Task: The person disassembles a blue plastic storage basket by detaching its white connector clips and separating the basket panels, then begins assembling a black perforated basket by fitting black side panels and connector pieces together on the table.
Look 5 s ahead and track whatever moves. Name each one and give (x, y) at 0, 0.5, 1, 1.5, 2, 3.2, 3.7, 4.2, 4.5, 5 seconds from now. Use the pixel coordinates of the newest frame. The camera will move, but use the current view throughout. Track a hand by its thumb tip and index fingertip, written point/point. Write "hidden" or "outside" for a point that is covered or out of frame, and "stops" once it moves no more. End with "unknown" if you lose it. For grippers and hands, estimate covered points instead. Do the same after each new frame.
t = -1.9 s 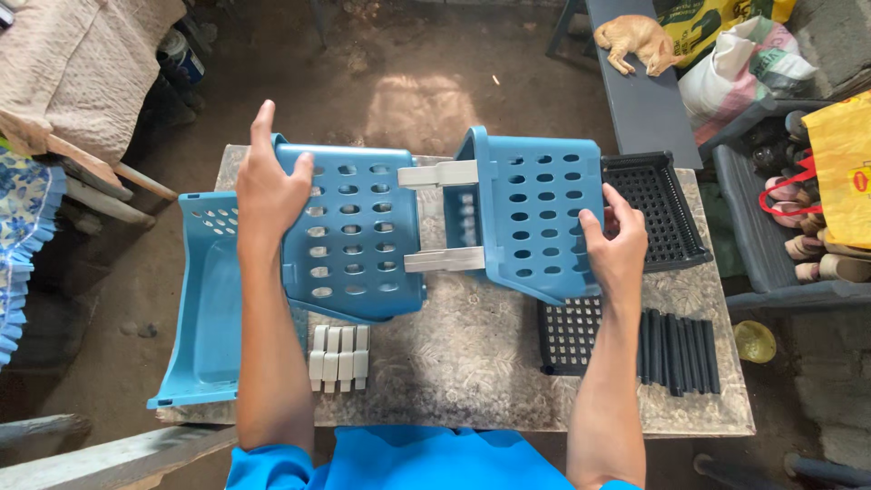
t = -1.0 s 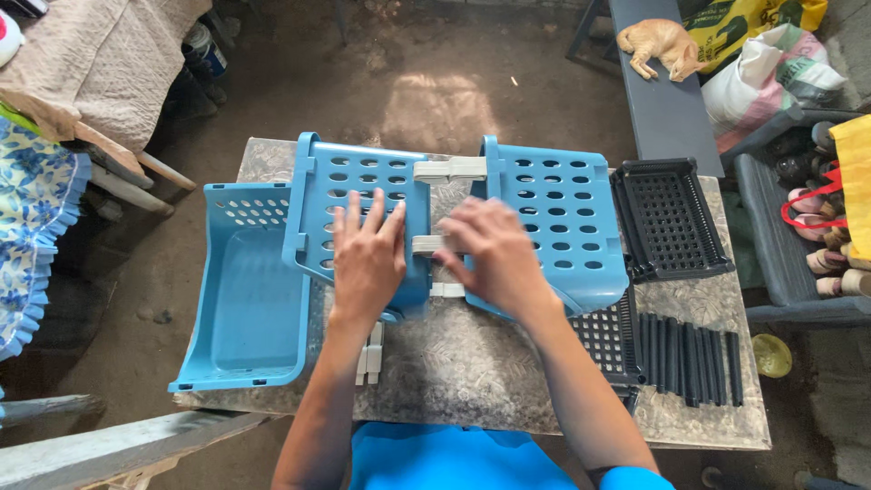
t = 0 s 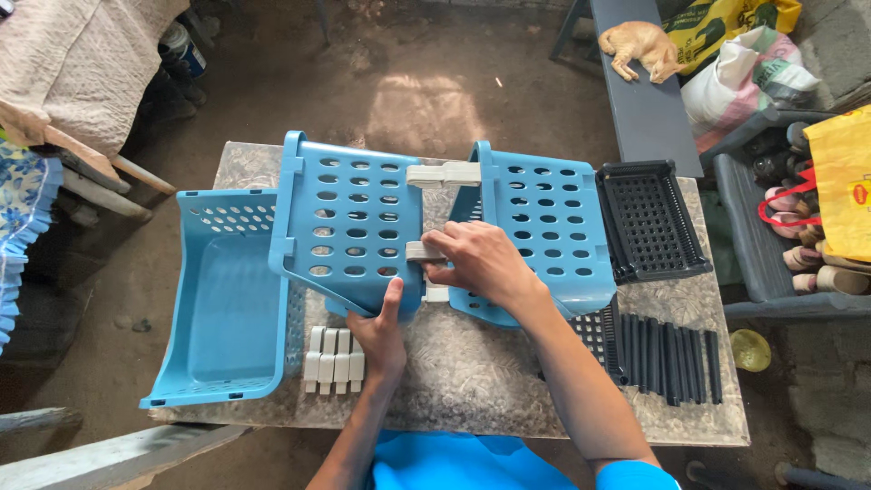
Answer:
blue perforated basket: (348, 222) (349, 218) (350, 215) (350, 215) (347, 215) (351, 204) (359, 205) (360, 201) stops
white connector clip: (444, 174) (444, 174) (444, 174) (444, 174) (444, 174) (422, 163) (430, 160) stops
white connector clip: (425, 252) (425, 249) (425, 245) (424, 244) (433, 244) (443, 229) stops
left hand: (395, 282)/(385, 273) (396, 281)/(388, 271) (396, 278)/(387, 267) (395, 278)/(386, 268) (392, 277)/(383, 266) (359, 213)/(315, 176) (364, 175)/(333, 148) (375, 172)/(344, 151) stops
right hand: (427, 272)/(429, 245) (428, 268)/(430, 242) (427, 265)/(435, 241) (425, 264)/(438, 244) (427, 265)/(430, 232) (419, 173)/(423, 155) (428, 169)/(436, 149) (439, 173)/(437, 150) (432, 172)/(437, 150) (427, 171)/(430, 145)

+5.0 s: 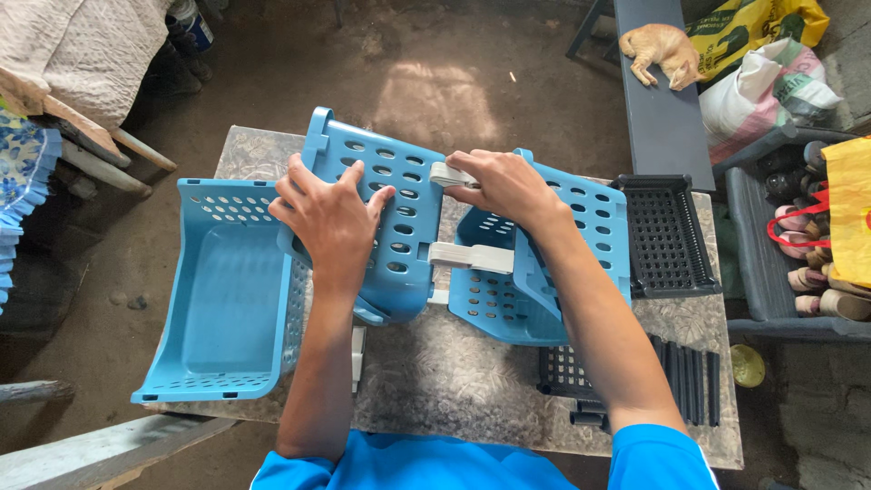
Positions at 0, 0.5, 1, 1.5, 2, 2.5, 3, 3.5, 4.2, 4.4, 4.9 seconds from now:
blue perforated basket: (367, 218) (368, 216) (365, 219) (355, 216) (335, 221) (333, 220) (332, 220) (339, 223) stops
white connector clip: (453, 176) (441, 172) (443, 175) (432, 172) (419, 180) (430, 177) (430, 176) (386, 178) (359, 404) (361, 379) (360, 379)
left hand: (390, 190)/(358, 164) (389, 188)/(357, 162) (387, 190)/(351, 164) (376, 188)/(339, 161) (418, 216)/(400, 165) (416, 217)/(398, 167) (416, 210)/(405, 176) (397, 199)/(368, 165) (359, 392)/(350, 367) (374, 386)/(369, 373) (356, 388)/(352, 383)
right hand: (446, 191)/(451, 163) (448, 188)/(457, 171) (448, 192)/(452, 168) (435, 192)/(444, 166) (421, 197)/(429, 169) (418, 201)/(426, 159) (423, 190)/(432, 163) (399, 203)/(397, 136) (354, 410)/(362, 369) (358, 398)/(366, 357) (355, 383)/(373, 342)

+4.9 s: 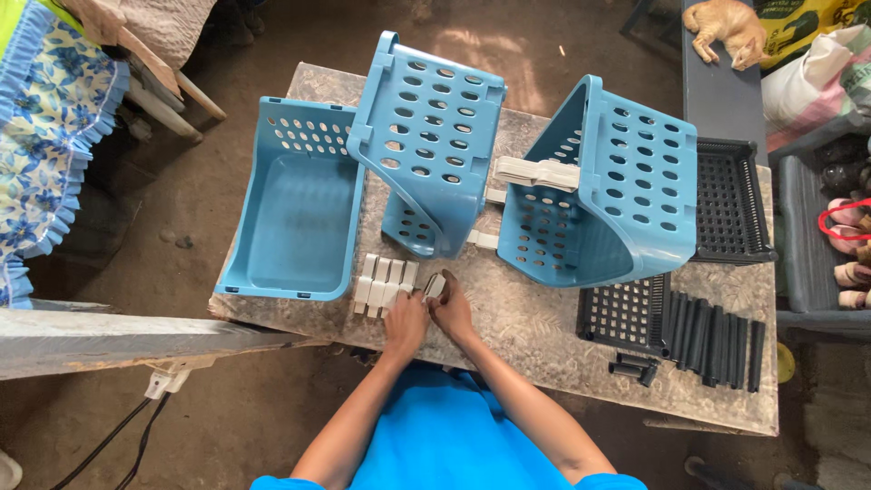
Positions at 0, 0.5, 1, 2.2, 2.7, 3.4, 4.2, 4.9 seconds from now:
white connector clip: (538, 173) (538, 173) (538, 173) (524, 173) (505, 188) (464, 301) (447, 278) (453, 281)
left hand: (429, 297)/(424, 293) (430, 301)/(419, 279) (539, 223)/(544, 208) (554, 167)/(561, 166) (541, 199)/(531, 186) (461, 297)/(450, 284) (450, 278)/(436, 253) (490, 247)/(465, 226)
right hand: (425, 294)/(443, 261) (427, 292)/(432, 257) (583, 240)/(588, 215) (575, 183)/(566, 143) (552, 211)/(558, 160) (453, 303)/(471, 302) (468, 290)/(477, 285) (591, 271)/(604, 275)

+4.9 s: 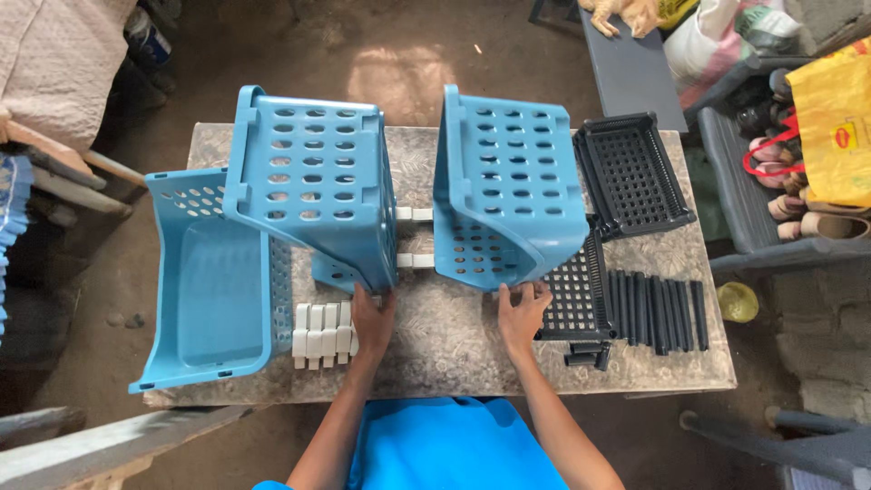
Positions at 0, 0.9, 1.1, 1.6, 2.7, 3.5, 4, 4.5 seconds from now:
blue perforated basket: (316, 184) (358, 148) (360, 169) (356, 162) (328, 172) (306, 167) (300, 158) (294, 144)
blue perforated basket: (509, 188) (493, 150) (489, 172) (493, 174) (524, 163) (492, 164) (495, 147) (495, 147)
white connector clip: (415, 260) (418, 253) (414, 267) (416, 262) (420, 118) (399, 102) stops
white connector clip: (414, 214) (413, 247) (413, 256) (412, 249) (427, 202) (400, 174) (363, 169) (360, 156)
left hand: (395, 282)/(366, 267) (392, 194)/(355, 167) (390, 194)/(354, 165) (383, 237)/(349, 206) (340, 72)/(346, 70) (364, 71)/(357, 66) (341, 186)/(338, 166) (364, 191)/(350, 164)
right hand: (503, 281)/(517, 282) (524, 193)/(545, 200) (520, 196)/(544, 205) (504, 257)/(566, 233) (541, 115)/(592, 98) (523, 123)/(550, 95) (370, 186)/(370, 160) (371, 186)/(377, 160)

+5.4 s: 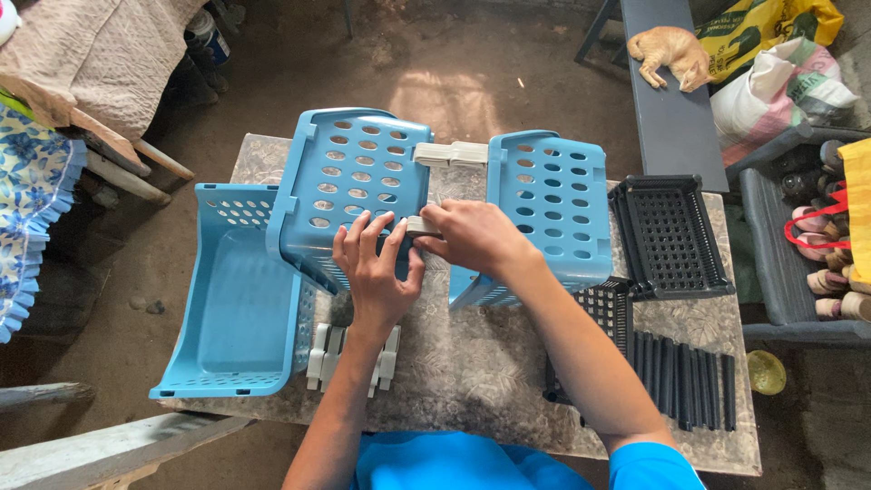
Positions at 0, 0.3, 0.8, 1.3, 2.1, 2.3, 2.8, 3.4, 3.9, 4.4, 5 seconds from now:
blue perforated basket: (348, 193) (350, 192) (355, 195) (374, 206) (375, 207) (379, 206) (368, 192) (322, 67) (203, 142) (199, 236) (220, 265)
white connector clip: (450, 154) (434, 151) (437, 154) (447, 157) (475, 147) stops
white connector clip: (423, 226) (463, 223) stops
left hand: (412, 250)/(403, 222) (397, 202)/(396, 182) (423, 163)/(421, 142) (440, 180)/(432, 162) (410, 185)/(412, 157) (375, 205)/(366, 171) (319, 222)/(322, 211) (310, 150)/(273, 125) (298, 213)/(273, 186) (253, 341)/(235, 326) (249, 323)/(234, 317)
right hand: (419, 245)/(429, 218) (426, 153)/(438, 127) (430, 160)/(442, 139) (433, 161)/(440, 140) (419, 203)/(417, 171) (412, 223)/(411, 196) (374, 233)/(375, 194) (287, 229)/(364, 175) (285, 203)/(285, 196) (257, 232)/(255, 234) (260, 230)/(282, 214)

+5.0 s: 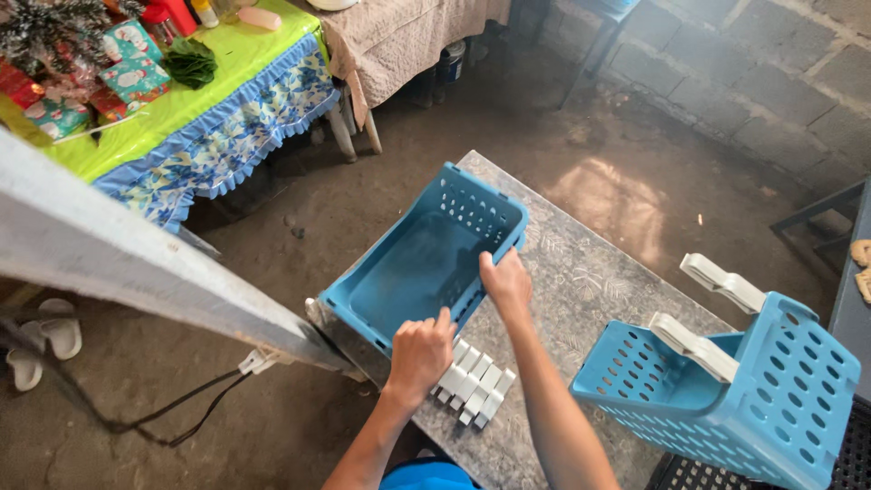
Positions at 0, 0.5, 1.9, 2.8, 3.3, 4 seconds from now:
blue perforated basket: (425, 259) (424, 282) stops
white connector clip: (694, 347) (694, 347) (694, 364) (695, 356) (604, 379) (527, 438)
left hand: (456, 329)/(447, 317) (479, 324)/(477, 308) (734, 378)/(724, 378) (719, 366)/(708, 355) (600, 400)/(593, 366) (516, 444)/(518, 421)
right hand: (487, 256)/(505, 251) (503, 272)/(543, 249) (733, 406)/(742, 377) (726, 394)/(733, 359) (599, 416)/(612, 405) (519, 434)/(515, 443)

